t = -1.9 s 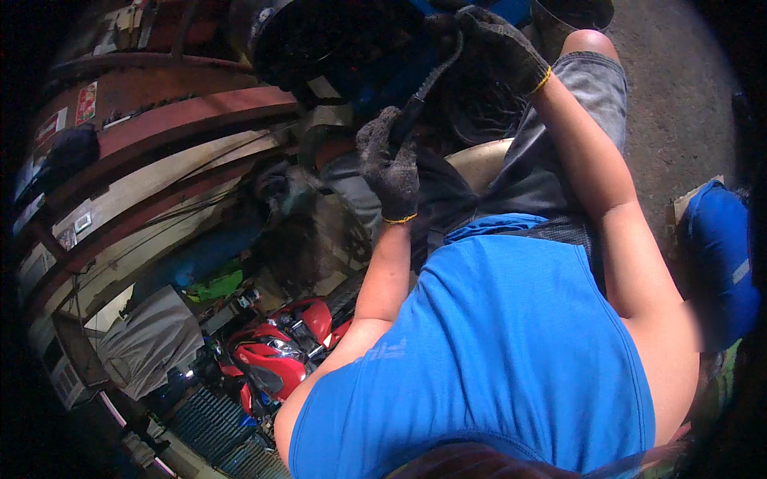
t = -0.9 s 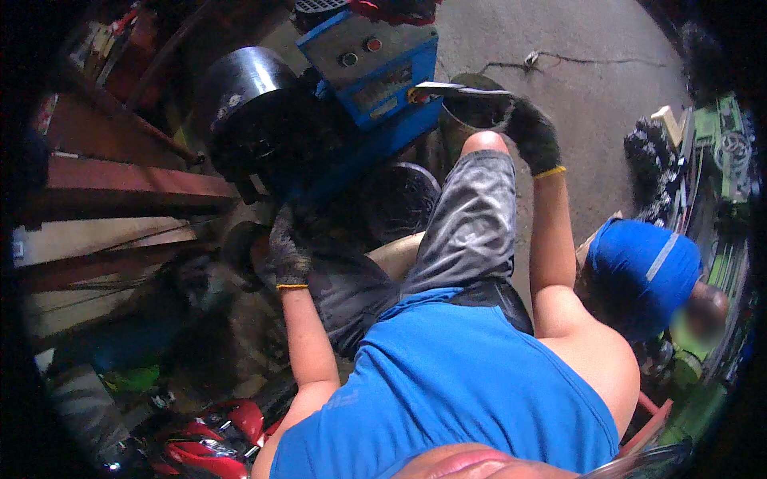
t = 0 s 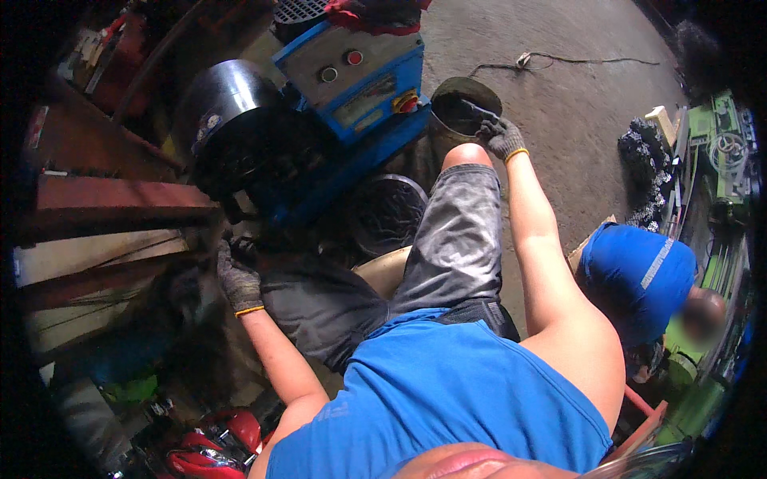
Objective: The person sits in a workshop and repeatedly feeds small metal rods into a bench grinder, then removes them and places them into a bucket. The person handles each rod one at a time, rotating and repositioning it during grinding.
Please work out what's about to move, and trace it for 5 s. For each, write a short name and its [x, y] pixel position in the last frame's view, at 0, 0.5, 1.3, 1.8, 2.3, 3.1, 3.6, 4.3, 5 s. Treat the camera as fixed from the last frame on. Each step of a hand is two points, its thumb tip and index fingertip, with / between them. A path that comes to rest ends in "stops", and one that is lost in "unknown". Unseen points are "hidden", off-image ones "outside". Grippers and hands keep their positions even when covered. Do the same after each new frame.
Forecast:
short dark metal sleeve: hidden hidden hidden hidden hidden hidden hidden [300, 224] [287, 234]
left hand: [221, 244]/[230, 237] [212, 299]/[210, 291] [261, 252]/[262, 255] [237, 251]/[234, 253] [258, 219]/[257, 196] [332, 220]/[332, 192] [333, 213]/[338, 191] [278, 222]/[293, 216] [305, 233]/[290, 215]
right hand: [493, 121]/[486, 121] [499, 160]/[495, 161] [539, 223]/[540, 224] [580, 257]/[582, 256] [413, 175]/[405, 161] [388, 247]/[394, 244] [387, 237]/[393, 231] [381, 193]/[380, 188] [363, 185]/[359, 179]

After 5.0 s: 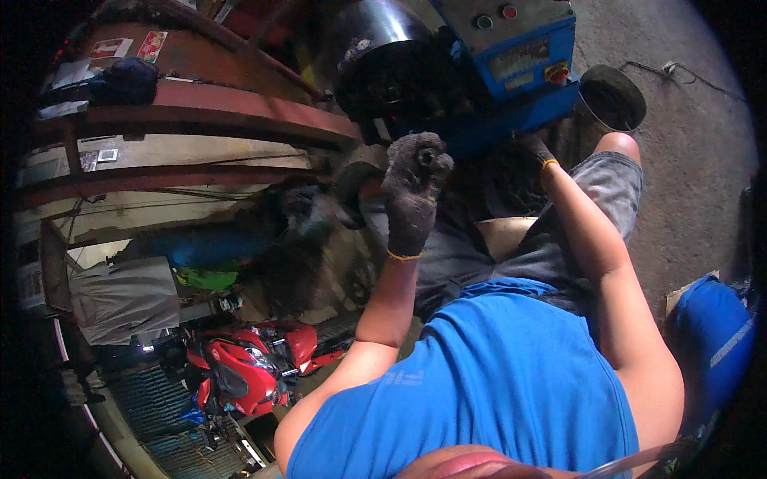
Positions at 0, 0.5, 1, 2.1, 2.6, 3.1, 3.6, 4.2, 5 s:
short dark metal sleeve: [425, 157] [428, 160] [443, 169] [464, 178] [480, 189] [485, 191] [484, 187] stops
dark bent metal rod: hidden [473, 138] [472, 147] [486, 136] [491, 151] [498, 146] [495, 144] stops
left hand: [443, 161]/[433, 140] [426, 166]/[423, 154] [440, 187]/[446, 169] [460, 204]/[464, 177] [479, 214]/[487, 190] [486, 207]/[484, 188] [486, 203]/[481, 183] stops
right hand: [504, 144]/[501, 137] [487, 146]/[480, 132] [487, 147]/[477, 135] [493, 128]/[495, 110] [492, 131]/[483, 126] [496, 128]/[489, 116] [498, 118]/[487, 114] [495, 119]/[486, 114] [491, 122]/[480, 117]

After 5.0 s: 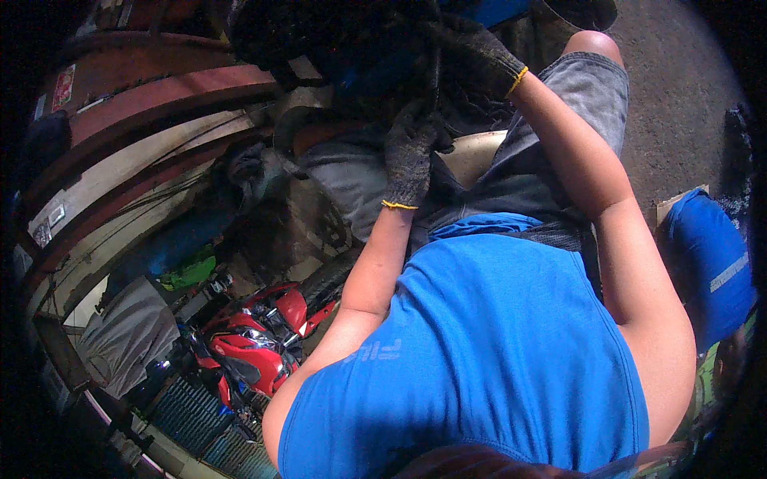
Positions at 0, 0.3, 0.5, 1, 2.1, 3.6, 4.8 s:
left hand: [438, 121]/[429, 102] [440, 121]/[431, 101] [438, 120]/[431, 104] [442, 130]/[436, 106] [432, 132]/[433, 114] [373, 75]/[359, 64] [335, 22]/[322, 10]
right hand: [430, 30]/[416, 27] [430, 31]/[416, 27] [429, 32]/[416, 28] [429, 32]/[417, 28] [429, 36]/[419, 34] [452, 54]/[445, 39] [460, 36]/[455, 14]

